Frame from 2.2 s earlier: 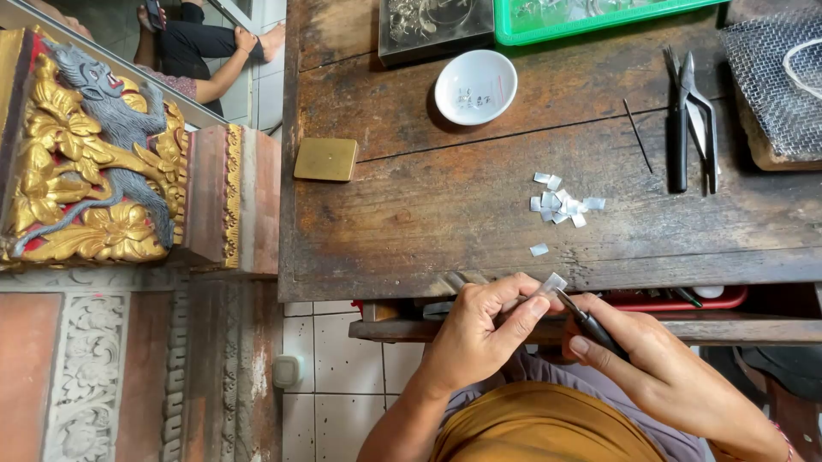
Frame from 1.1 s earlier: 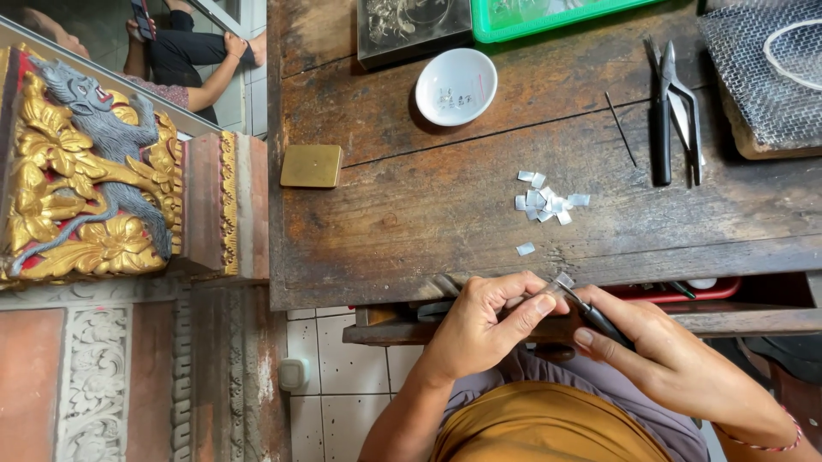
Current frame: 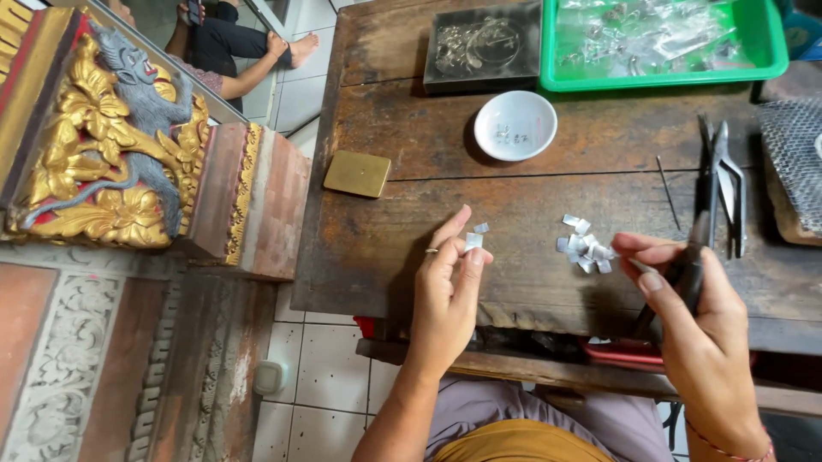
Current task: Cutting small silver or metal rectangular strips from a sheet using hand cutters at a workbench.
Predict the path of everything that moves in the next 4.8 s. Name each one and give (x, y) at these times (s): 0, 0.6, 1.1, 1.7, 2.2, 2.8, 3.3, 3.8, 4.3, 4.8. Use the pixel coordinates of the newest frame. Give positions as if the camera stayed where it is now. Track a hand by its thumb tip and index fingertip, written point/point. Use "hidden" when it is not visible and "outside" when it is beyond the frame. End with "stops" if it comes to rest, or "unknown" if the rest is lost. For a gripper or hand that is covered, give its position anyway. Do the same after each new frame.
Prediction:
black-handled hand cutters: (690, 272) (734, 278) (742, 290) (744, 288) (739, 283) (737, 277) (745, 279) (753, 312) (596, 366) (585, 374)
long silver metal strip: (473, 244) (540, 252) (540, 254) (569, 301) (539, 342) (549, 340) (547, 329) (546, 319) (526, 312) (540, 322)
left hand: (483, 257)/(484, 268) (558, 269)/(551, 278) (555, 268)/(550, 280) (572, 317)/(590, 312) (548, 354)/(570, 350) (551, 347)/(572, 331) (556, 323)/(573, 322) (542, 331)/(560, 314) (523, 326)/(531, 329) (534, 334)/(539, 337)
right hand: (648, 281)/(638, 265) (692, 290)/(677, 277) (705, 303)/(693, 285) (701, 302)/(683, 277) (701, 289)/(685, 260) (696, 285)/(685, 263) (704, 288)/(690, 265) (729, 307)/(743, 279) (575, 388)/(562, 366) (578, 406)/(574, 352)

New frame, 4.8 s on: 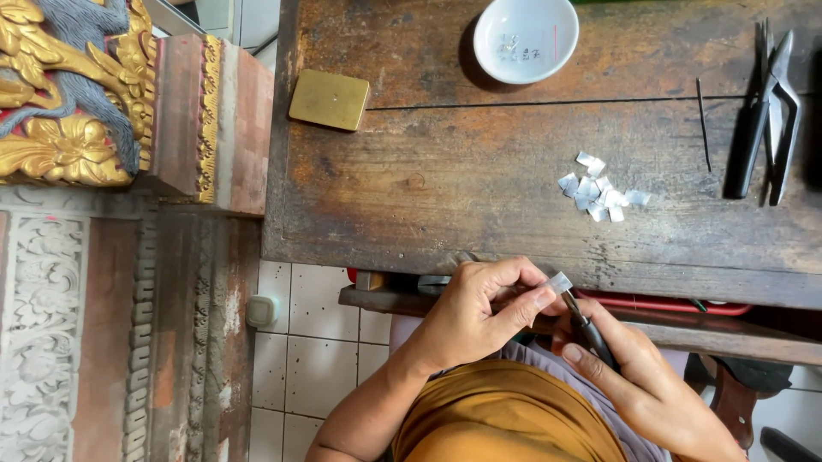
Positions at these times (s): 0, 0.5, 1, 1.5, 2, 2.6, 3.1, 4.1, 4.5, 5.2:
black-handled hand cutters: (587, 331) (598, 343) (605, 347) (611, 348) (636, 327) (637, 326) (606, 338) (613, 345) (610, 346) (620, 316)
long silver metal strip: (555, 286) (574, 298) (584, 304) (591, 309) (623, 303) (598, 275) (594, 293) (595, 302) (595, 310) (585, 264)
left hand: (548, 300)/(552, 302) (567, 312)/(567, 318) (574, 318)/(577, 323) (585, 322)/(586, 330) (601, 312)/(611, 312) (582, 289)/(593, 287) (581, 308)/(586, 306) (582, 313)/(583, 312) (585, 322)/(588, 321) (576, 279)/(583, 277)
right hand: (577, 364)/(577, 308) (577, 366)/(565, 318) (583, 369)/(572, 323) (594, 374)/(587, 321) (626, 354)/(621, 304) (614, 347)/(592, 323) (591, 362)/(567, 330) (593, 364)/(572, 342) (595, 367)/(571, 322) (599, 336)/(580, 315)

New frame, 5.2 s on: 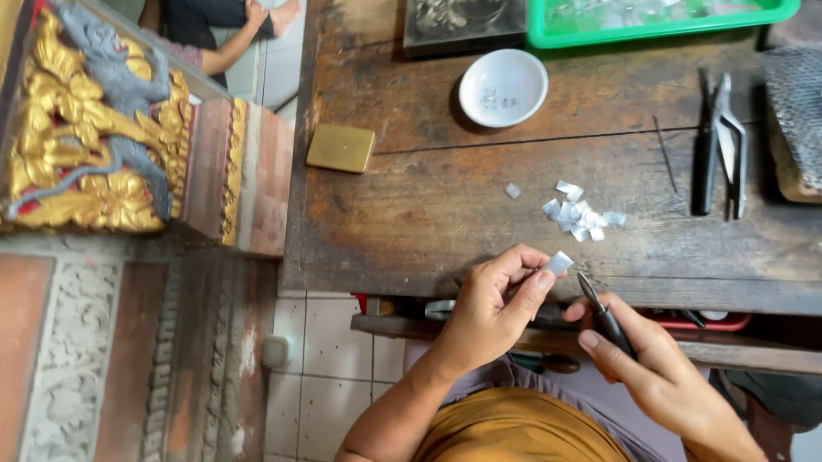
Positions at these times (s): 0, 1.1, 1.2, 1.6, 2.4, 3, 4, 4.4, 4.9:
black-handled hand cutters: (605, 320) (590, 339) (591, 339) (594, 346) (628, 265) (679, 276) (598, 339) (579, 340) (580, 333)
long silver metal strip: (555, 266) (545, 296) (549, 300) (553, 304) (503, 207) (595, 238) (544, 283) (537, 291) (543, 290)
left hand: (548, 280)/(554, 278) (540, 307)/(545, 308) (545, 311)/(547, 311) (548, 315)/(552, 318) (512, 222)/(513, 226) (599, 251)/(596, 254) (541, 298)/(545, 291) (535, 306)/(540, 299) (539, 305)/(541, 302)
right hand: (587, 340)/(569, 322) (572, 360)/(551, 330) (571, 359)/(554, 327) (579, 368)/(562, 325) (602, 286)/(584, 263) (638, 285)/(632, 258) (574, 358)/(560, 331) (562, 362)/(538, 321) (562, 354)/(539, 314)

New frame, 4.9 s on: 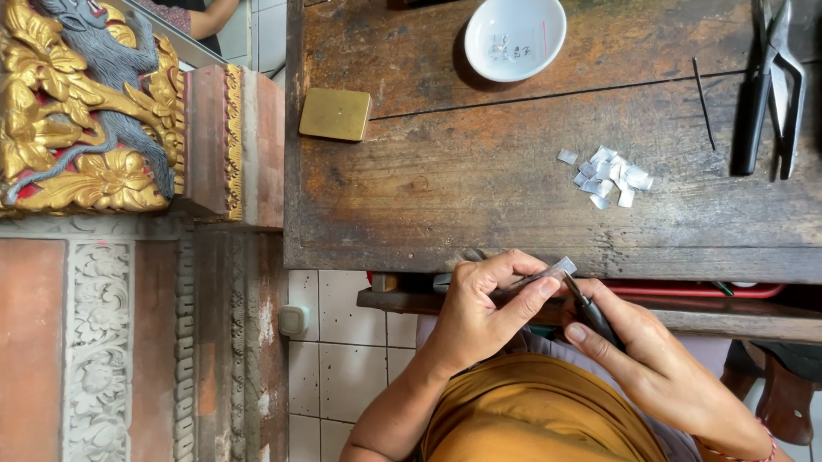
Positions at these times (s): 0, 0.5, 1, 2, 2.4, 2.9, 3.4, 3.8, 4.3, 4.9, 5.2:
black-handled hand cutters: (592, 314) (598, 315) (603, 320) (620, 309) (619, 309) (620, 314) (617, 316) (619, 312) (630, 298) (620, 313) (619, 311)
long silver metal strip: (554, 272) (556, 271) (565, 280) (592, 254) (590, 264) (589, 268) (589, 274) (588, 279) (579, 247) (588, 271) (590, 271)
left hand: (550, 288)/(552, 285) (552, 286)/(554, 288) (563, 295)/(568, 295) (581, 271)/(586, 268) (579, 280)/(584, 275) (581, 285)/(583, 282) (579, 289)/(581, 292) (579, 293)/(586, 290) (571, 269)/(581, 259) (577, 289)/(584, 282) (582, 291)/(587, 283)
right hand: (571, 337)/(549, 294) (575, 331)/(552, 316) (584, 340)/(558, 310) (603, 330)/(583, 300) (597, 331)/(577, 303) (599, 334)/(576, 308) (596, 337)/(571, 308) (598, 336)/(574, 307) (609, 316)/(590, 295) (596, 330)/(580, 311) (601, 335)/(585, 291)

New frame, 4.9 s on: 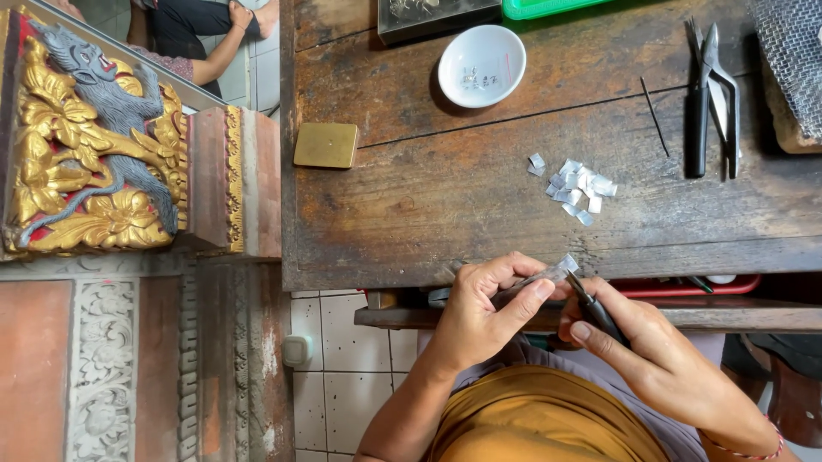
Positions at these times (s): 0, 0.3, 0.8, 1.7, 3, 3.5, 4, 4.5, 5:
black-handled hand cutters: (596, 312) (597, 312) (602, 314) (586, 303) (599, 299) (630, 275) (665, 261) (710, 242) (703, 267)
long silver metal strip: (556, 272) (559, 273) (560, 282) (540, 261) (549, 265) (520, 249) (432, 308) (469, 291) (513, 272)
small cut silver rectangle: hidden hidden hidden (378, 259) (378, 259) (378, 259) (379, 257) (453, 237) (522, 218)
left hand: (547, 290)/(554, 283) (553, 291)/(557, 284) (554, 295)/(563, 292) (542, 281)/(544, 273) (551, 281)/(554, 282) (546, 263)/(535, 255) (383, 285)/(374, 251) (538, 220)/(535, 173) (526, 274)/(525, 252)
right hand: (575, 330)/(559, 313) (582, 336)/(565, 295) (591, 341)/(582, 291) (566, 325)/(553, 313) (586, 323)/(573, 289) (611, 292)/(590, 272) (711, 239)/(713, 270) (667, 247)/(666, 223) (660, 268)/(665, 244)

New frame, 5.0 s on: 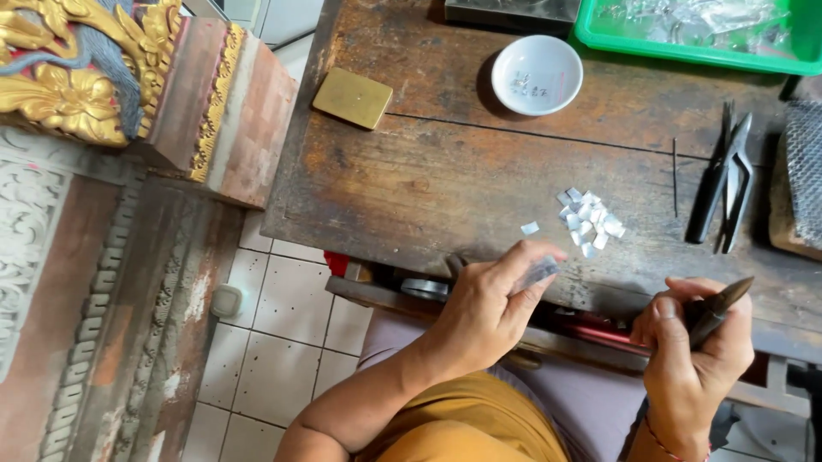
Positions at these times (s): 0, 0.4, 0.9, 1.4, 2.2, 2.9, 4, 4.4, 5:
black-handled hand cutters: (706, 316) (611, 325) (620, 336) (581, 353) (583, 353) (593, 348) (584, 342) (586, 345) (588, 348)
long silver metal strip: (537, 272) (558, 315) (579, 290) (573, 301) (569, 305) (580, 307) (578, 294) (577, 298) (577, 305)
left hand: (548, 278)/(557, 256) (536, 319)/(531, 325) (563, 311)/(571, 291) (563, 315)/(569, 305) (554, 319)/(559, 313) (568, 320)/(570, 321) (570, 309)/(572, 307) (568, 311)/(568, 313) (571, 317)/(572, 323)
right hand: (665, 306)/(678, 286) (575, 329)/(573, 312) (580, 340)/(594, 308) (559, 362)/(543, 334) (561, 361)/(550, 350) (572, 361)/(555, 340) (562, 356)/(555, 337) (565, 356)/(550, 340) (570, 365)/(552, 339)

